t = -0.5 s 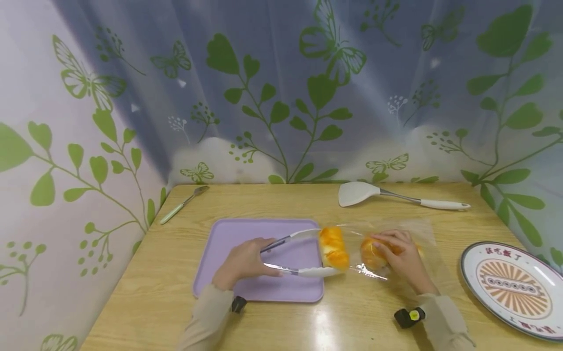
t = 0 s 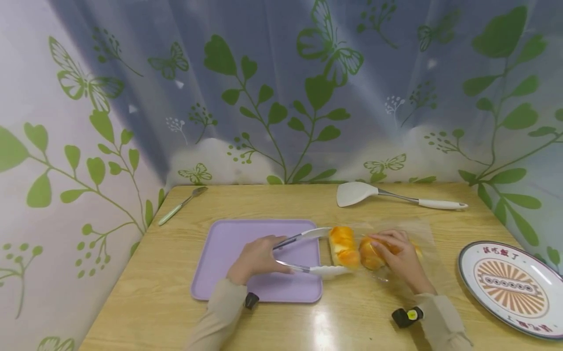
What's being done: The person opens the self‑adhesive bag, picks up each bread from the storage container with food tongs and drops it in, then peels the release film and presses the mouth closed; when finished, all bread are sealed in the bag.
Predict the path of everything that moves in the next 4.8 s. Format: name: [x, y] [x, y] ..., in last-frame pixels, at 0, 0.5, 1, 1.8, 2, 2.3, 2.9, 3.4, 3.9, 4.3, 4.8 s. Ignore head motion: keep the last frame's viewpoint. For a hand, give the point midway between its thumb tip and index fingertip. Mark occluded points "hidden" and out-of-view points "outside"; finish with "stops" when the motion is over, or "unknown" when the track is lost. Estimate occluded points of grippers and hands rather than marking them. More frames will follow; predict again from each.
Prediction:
metal food tongs with white tips: [297, 253] [301, 253] [305, 250] [283, 250] [268, 251] [243, 252] [170, 258] [153, 276] [153, 277] [151, 283] [151, 283]
left hand: [290, 251] [293, 250] [295, 247] [278, 249] [265, 250] [241, 251] [175, 255] [158, 271] [157, 275] [195, 249] [323, 269]
right hand: [367, 237] [366, 238] [366, 239] [365, 239] [365, 240] [365, 240] [367, 240] [366, 240] [365, 237] [357, 221] [340, 218]

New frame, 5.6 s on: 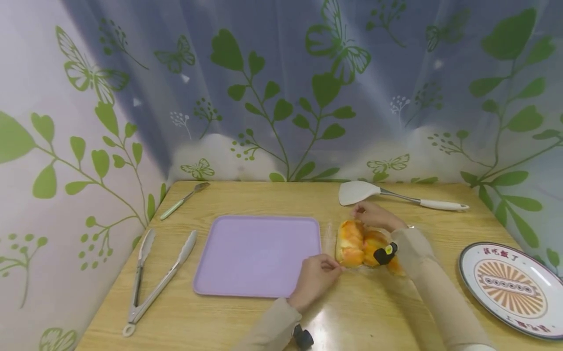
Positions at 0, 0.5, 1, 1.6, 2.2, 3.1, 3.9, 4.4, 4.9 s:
rectangular golden bread: [350, 244] [351, 216] [360, 204] [366, 221] [369, 229] [360, 235] [367, 235] [388, 238] [394, 236]
clear self-adhesive bag with buns: [374, 250] [364, 237] [364, 219] [366, 230] [367, 235] [364, 239] [367, 238] [373, 239] [373, 240]
left hand: [339, 264] [315, 213] [319, 195] [322, 191] [325, 194] [320, 194] [331, 193] [331, 198] [335, 202]
right hand: [348, 214] [383, 193] [403, 192] [411, 198] [409, 206] [410, 203] [392, 200] [331, 195] [334, 194]

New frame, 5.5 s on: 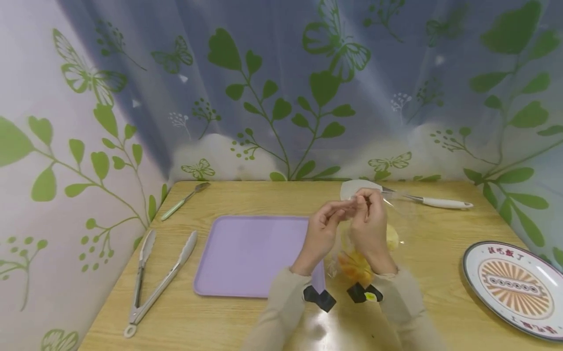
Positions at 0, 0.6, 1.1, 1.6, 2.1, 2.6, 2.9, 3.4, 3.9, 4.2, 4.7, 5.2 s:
rectangular golden bread: [391, 238] [352, 232] [352, 234] [352, 235] [360, 237] [369, 236] [369, 235] stops
thin clear release film strip: hidden hidden hidden [350, 208] [366, 206] [407, 201] [466, 193] [475, 220] [482, 242] [426, 268] [408, 300] [407, 307]
left hand: [344, 205] [338, 202] [342, 207] [342, 212] [343, 212] [340, 210] [336, 209] stops
right hand: [352, 194] [346, 192] [349, 197] [350, 200] [369, 196] [427, 185] [489, 181] unknown

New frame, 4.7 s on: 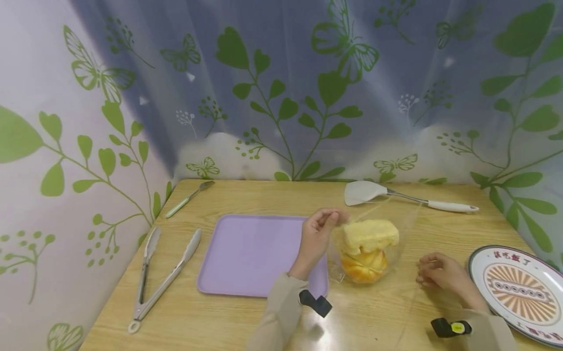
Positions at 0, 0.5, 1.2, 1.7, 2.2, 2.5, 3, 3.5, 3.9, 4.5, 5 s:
left hand: [338, 212] [340, 211] [338, 208] [334, 200] [329, 196] [328, 194] [328, 194] [325, 201] [319, 203] [332, 198] [337, 203]
right hand: [415, 260] [420, 249] [418, 199] [427, 204] [417, 203] [418, 202] [420, 203] [425, 212] [429, 218] [426, 217] [417, 207]

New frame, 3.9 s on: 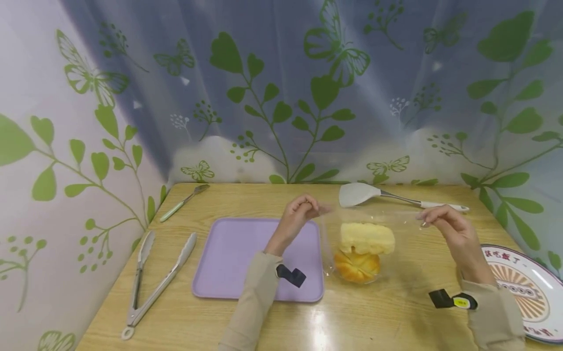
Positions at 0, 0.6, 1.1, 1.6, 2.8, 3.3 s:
left hand: [313, 204] [326, 199] [331, 204] stops
right hand: [420, 217] [418, 216] [409, 207] [366, 197] [410, 218] unknown

